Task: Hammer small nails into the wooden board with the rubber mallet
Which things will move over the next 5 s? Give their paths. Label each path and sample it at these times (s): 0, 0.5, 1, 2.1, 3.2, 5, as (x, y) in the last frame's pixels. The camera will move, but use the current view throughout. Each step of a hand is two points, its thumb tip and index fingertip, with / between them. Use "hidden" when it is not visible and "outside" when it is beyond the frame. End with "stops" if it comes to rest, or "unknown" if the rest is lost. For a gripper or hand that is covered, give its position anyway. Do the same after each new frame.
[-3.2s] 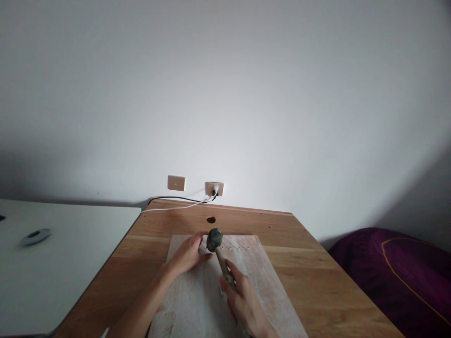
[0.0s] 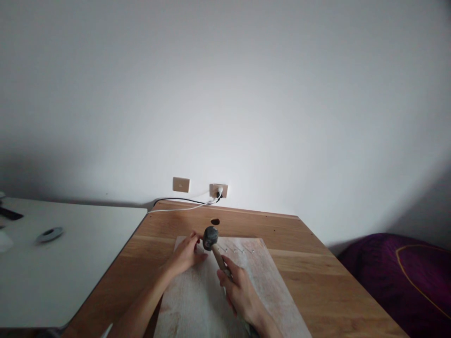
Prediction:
left hand: (205, 254)/(206, 243) (206, 249)/(204, 250) (206, 251)/(207, 249) (207, 254)/(206, 243) (205, 255)/(206, 241) (203, 249)/(204, 253)
right hand: (218, 269)/(217, 257) (227, 271)/(224, 261) (223, 269)/(221, 257) unknown

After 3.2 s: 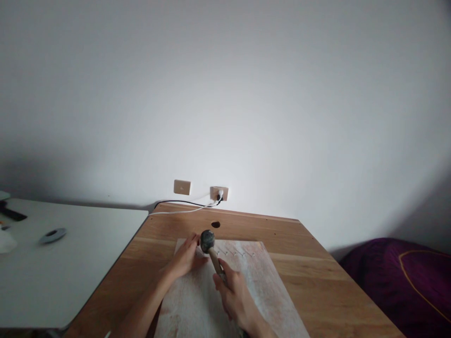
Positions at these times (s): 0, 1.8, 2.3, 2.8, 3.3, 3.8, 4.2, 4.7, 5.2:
rubber mallet: (217, 266) (223, 267) (218, 264) (231, 276) (244, 287) stops
small metal nail: (225, 297) (225, 297) (225, 297) (225, 297) (207, 267) (194, 245) (196, 249) stops
left hand: (205, 257)/(206, 244) (203, 252)/(204, 255) (206, 258)/(206, 248) (203, 253)/(209, 245) (227, 305)/(227, 309) (192, 251)/(200, 250) (196, 249)/(198, 250) (198, 251)/(199, 253) (197, 251)/(198, 250)

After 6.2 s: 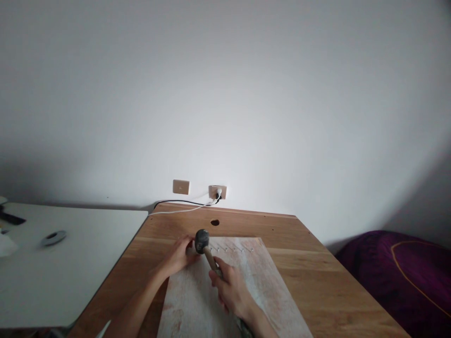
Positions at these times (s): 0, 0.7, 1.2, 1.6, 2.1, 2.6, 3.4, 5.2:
rubber mallet: (214, 266) (217, 259) (220, 269) (220, 273) (216, 265) (220, 264) (217, 263) (245, 315)
left hand: (199, 255)/(198, 243) (198, 251)/(198, 245) (198, 250)/(196, 251) (197, 249)/(200, 249) (199, 252)/(198, 246) (198, 250)/(200, 248) (197, 250)/(198, 253) (190, 236)/(190, 233)
right hand: (209, 270)/(210, 259) (213, 266)/(213, 253) (216, 275)/(217, 265) (218, 281)/(219, 268) (213, 270)/(213, 259) (217, 268)/(217, 258) (214, 270)/(214, 259) unknown

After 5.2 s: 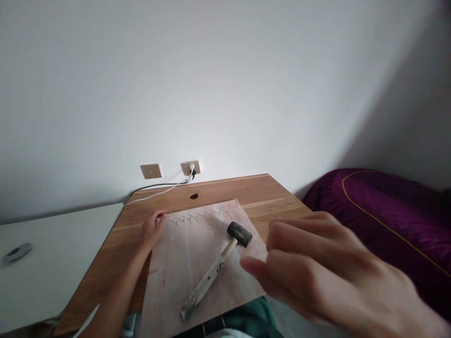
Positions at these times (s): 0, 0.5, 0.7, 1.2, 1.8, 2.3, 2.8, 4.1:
wooden board: (205, 259) (205, 259) (205, 259) (205, 259) (224, 252) (277, 234) (284, 229) (282, 227)
left hand: (164, 216)/(166, 213) (164, 216)/(166, 214) (164, 216)/(166, 214) (158, 218)/(159, 215) (174, 215)/(172, 214) (224, 206)/(223, 203) (231, 204)/(229, 199) (185, 207)/(187, 208)

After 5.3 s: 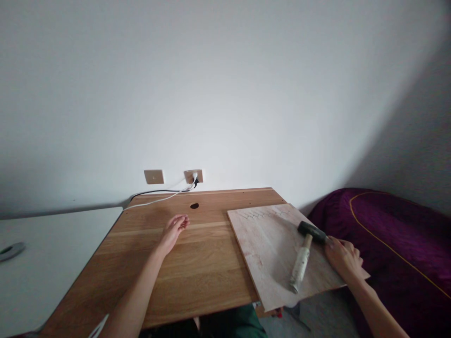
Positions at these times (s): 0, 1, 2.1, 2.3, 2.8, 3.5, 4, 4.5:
wooden board: (288, 251) (280, 253) (219, 277) (219, 276) (219, 276) (215, 276) (217, 270) (218, 263)
left hand: (186, 218)/(186, 216) (187, 217)/(187, 217) (179, 215)/(179, 217) (183, 219)/(183, 220) (177, 217)/(177, 221) (175, 218)/(174, 224) (171, 217)/(172, 226) (168, 218)/(169, 226)
right hand: (326, 242)/(324, 236) (321, 246)/(320, 242) (275, 278)/(275, 261) (279, 265)/(275, 255) (277, 269)/(273, 262) (278, 271)/(271, 262) (276, 259)/(268, 252) (272, 240)/(266, 236)

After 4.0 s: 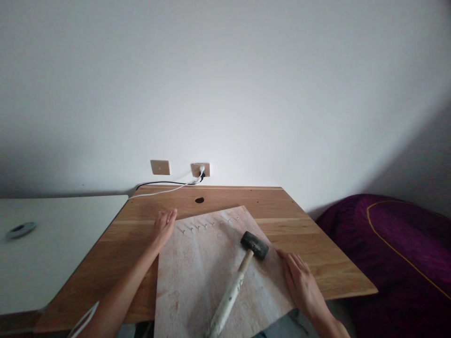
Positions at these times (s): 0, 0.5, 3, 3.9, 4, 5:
left hand: (176, 209)/(176, 219) (172, 210)/(173, 219) (176, 210)/(177, 210) (180, 213)/(180, 211) (183, 217)/(184, 215) (190, 223)/(193, 219)
right hand: (284, 263)/(275, 255) (280, 242)/(273, 238) unknown

